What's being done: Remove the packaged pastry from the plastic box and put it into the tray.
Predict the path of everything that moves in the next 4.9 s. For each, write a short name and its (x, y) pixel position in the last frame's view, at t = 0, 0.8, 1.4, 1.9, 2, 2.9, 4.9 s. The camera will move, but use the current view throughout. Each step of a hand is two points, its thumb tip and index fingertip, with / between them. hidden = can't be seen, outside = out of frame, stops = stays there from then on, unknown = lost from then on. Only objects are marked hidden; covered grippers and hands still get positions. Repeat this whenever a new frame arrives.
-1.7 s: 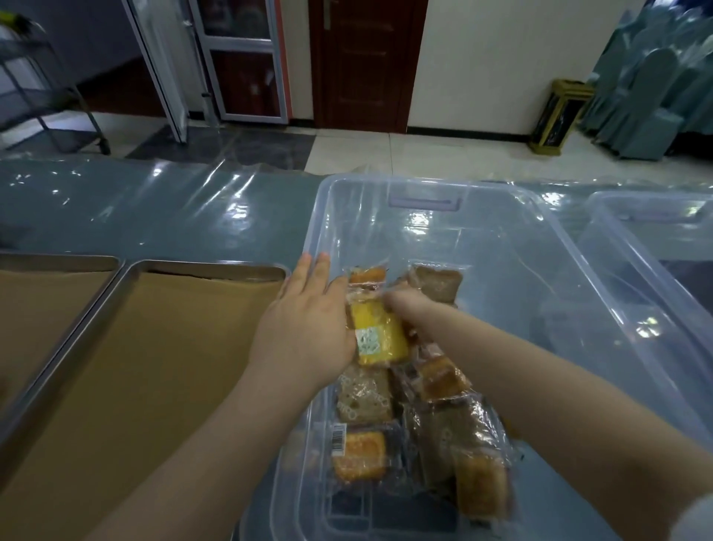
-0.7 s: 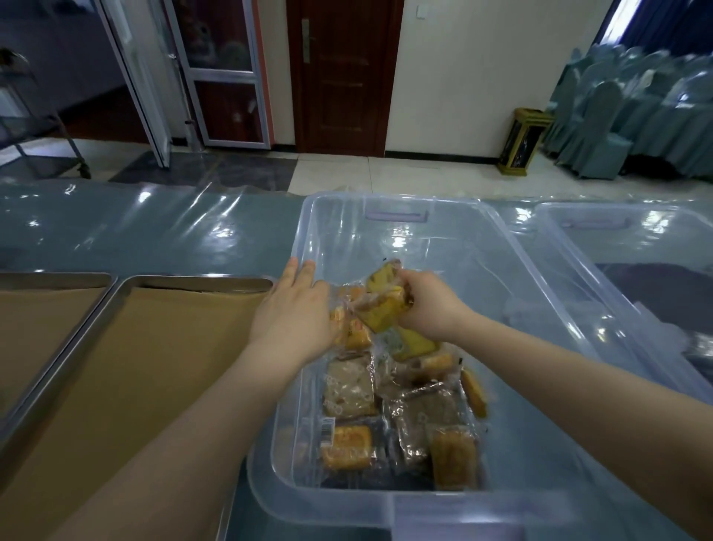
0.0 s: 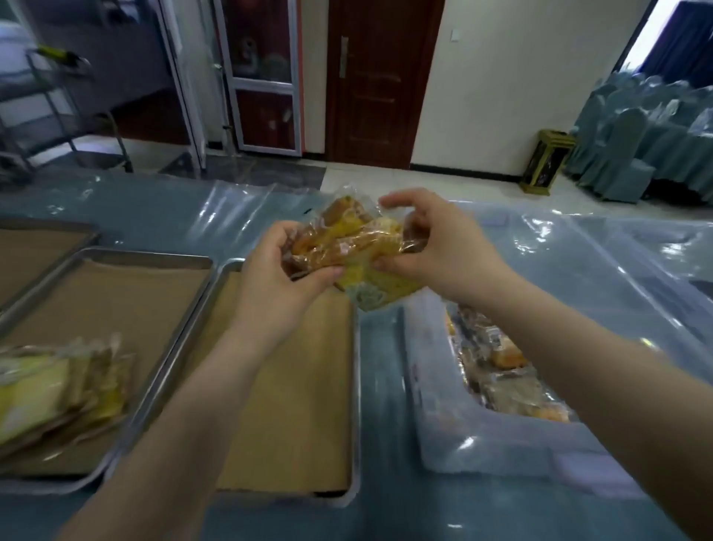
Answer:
bunch of yellow packaged cakes: (356, 251) outside outside hidden hidden hidden hidden
bunch of small orange pastries with barcode wrapper: (504, 352) (504, 352) (504, 352) (504, 352) (504, 352) (504, 352) (490, 329)
left hand: (342, 268)/(324, 235) outside (169, 372)/(170, 317) (382, 327)/(389, 287) (430, 323)/(439, 284) (493, 310)/(474, 271) (455, 359)/(451, 359)
right hand: (371, 265)/(374, 206) (138, 330)/(154, 320) (209, 333)/(226, 300) (507, 323)/(496, 292) (541, 339)/(530, 303) (538, 390)/(492, 357) (499, 339)/(484, 312)

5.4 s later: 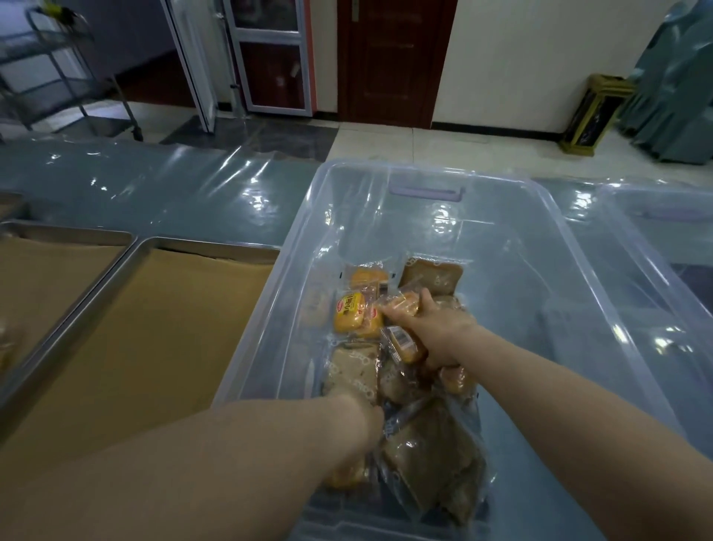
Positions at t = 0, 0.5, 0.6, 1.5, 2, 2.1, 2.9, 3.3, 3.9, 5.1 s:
bunch of small orange pastries with barcode wrapper: (419, 340) (417, 351) (416, 351) (418, 358) (418, 356) (418, 356) (424, 335) (435, 322) (435, 324) outside
bunch of small orange pastries with yellow label: (359, 312) (357, 331) (358, 334) (365, 313) (365, 287) (366, 278) (366, 286) (360, 290) (363, 290) outside
right hand: (430, 366)/(380, 303) (424, 365)/(390, 316) (423, 367)/(389, 317) (421, 370)/(390, 322) (419, 369)/(392, 321) (419, 369)/(392, 321) (426, 340)/(402, 302) (448, 315)/(419, 286) (443, 321)/(415, 288) outside

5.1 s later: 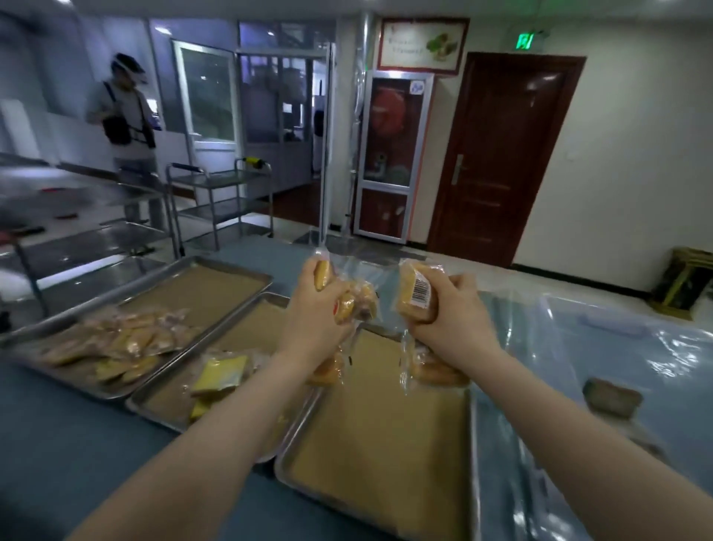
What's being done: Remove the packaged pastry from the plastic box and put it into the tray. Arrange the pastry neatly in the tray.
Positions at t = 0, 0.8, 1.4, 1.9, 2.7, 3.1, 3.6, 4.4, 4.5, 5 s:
bunch of small orange pastries with barcode wrapper: (423, 323) (208, 318) (184, 309) (200, 312) stops
bunch of small orange pastries with yellow label: (340, 310) (127, 323) (141, 305) (159, 317) stops
left hand: (354, 322)/(353, 290) (124, 318)/(116, 297) (124, 298)/(127, 275) (129, 314)/(143, 283) (177, 256)/(189, 222) (278, 232)/(289, 199) (407, 238)/(421, 200) (616, 395)/(603, 340) (611, 390)/(595, 339) (597, 388)/(591, 349)
right hand: (407, 319)/(412, 265) (170, 309)/(178, 270) (140, 292)/(160, 263) (143, 308)/(165, 284) (192, 258)/(207, 237) (339, 257)/(342, 232) (481, 260)/(488, 234) (674, 489)/(638, 455) (672, 517)/(626, 480) outside/(627, 508)

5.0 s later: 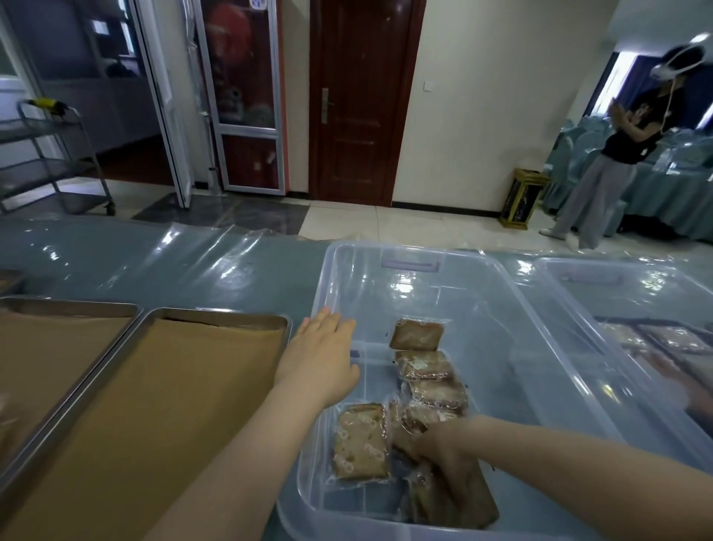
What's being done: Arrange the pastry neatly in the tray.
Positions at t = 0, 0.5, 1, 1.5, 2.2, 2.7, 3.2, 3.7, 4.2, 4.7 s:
bunch of brown packaged cake slices: (448, 489) (442, 395) (433, 361) (445, 379) (409, 386) (423, 393) (330, 293) (116, 429) (103, 493) (146, 465)
left hand: (358, 351)/(356, 305) (362, 354)/(357, 310) (355, 356)/(352, 320) (350, 354)/(352, 321) (345, 355)/(347, 319) (353, 349)/(355, 310) (238, 346)/(246, 280) outside/(12, 408) (1, 477)/(19, 407) (193, 365)/(202, 305)
right hand: (461, 493)/(417, 449) (449, 390)/(440, 350) (434, 352)/(427, 336) (453, 379)/(440, 372) (404, 394)/(407, 359) (419, 390)/(399, 352) (324, 322)/(338, 276) (67, 456)/(116, 398) (74, 465)/(105, 402) (275, 353)/(277, 317)

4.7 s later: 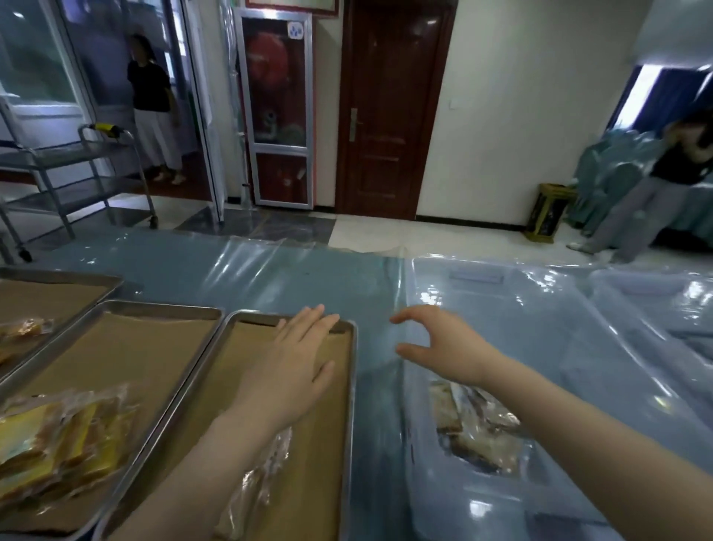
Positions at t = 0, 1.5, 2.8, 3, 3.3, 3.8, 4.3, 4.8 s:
brown packaged cake slice: (486, 448) (486, 448) (501, 383) (519, 351) (474, 285) (220, 344) (188, 391) (207, 415)
brown packaged cake slice: (443, 407) (452, 411) (480, 403) (498, 367) (473, 309) (201, 356) (180, 397) (202, 428)
brown packaged cake slice: (496, 411) (513, 393) (544, 332) (552, 300) (528, 252) (256, 306) (260, 377) (277, 347)
brown packaged cake slice: hidden (521, 422) (516, 330) (520, 293) (489, 238) (235, 292) (253, 382) (265, 389)
left hand: (334, 352)/(339, 304) (438, 416)/(438, 367) (484, 383)/(470, 359) (499, 347)/(488, 320) (456, 284)/(446, 257) (212, 331)/(193, 305) (183, 375)/(182, 367) (216, 378)/(224, 358)
right hand: (395, 345)/(390, 316) (514, 408)/(496, 382) (527, 325)/(528, 316) (529, 294)/(538, 285) (500, 248)/(523, 232) (256, 306)/(269, 283) (267, 368)/(280, 360) (279, 346)/(287, 332)

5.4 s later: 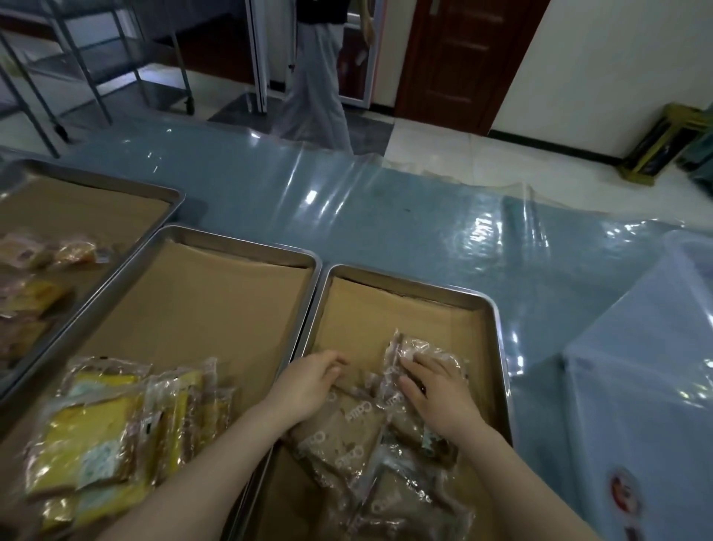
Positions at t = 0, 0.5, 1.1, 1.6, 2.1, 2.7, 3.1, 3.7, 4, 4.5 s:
bunch of brown packaged cake slices: (407, 508) (407, 508) (407, 508) (407, 508) (407, 508) (407, 508) (407, 508) (407, 508) (385, 528) (381, 522)
brown packaged cake slice: (348, 418) (355, 354) (360, 312) (372, 307) stops
brown packaged cake slice: (332, 452) (332, 452) (332, 452) (332, 452) (329, 478) (350, 388) (342, 375) (357, 360) stops
brown packaged cake slice: (429, 370) (435, 352) (437, 327) (444, 323) stops
brown packaged cake slice: (418, 426) (418, 426) (418, 426) (418, 426) (423, 482) (438, 383) (429, 380) (438, 379) (442, 386) (442, 386)
left hand: (338, 363)/(349, 358) (339, 306)/(351, 299) (384, 326)/(386, 293) (383, 327)/(394, 299) (342, 431)/(347, 390) (338, 349)/(336, 329) (376, 394)/(377, 353) (373, 386)/(390, 354) (364, 462)/(370, 438) (335, 441)/(327, 437)
right hand: (401, 374)/(402, 353) (426, 370)/(420, 347) (415, 336)/(423, 305) (424, 331)/(429, 305) (411, 467)/(411, 449) (426, 399)/(431, 389) (400, 396)/(414, 350) (422, 400)/(437, 358) (391, 485)/(412, 458) (456, 496)/(456, 444)

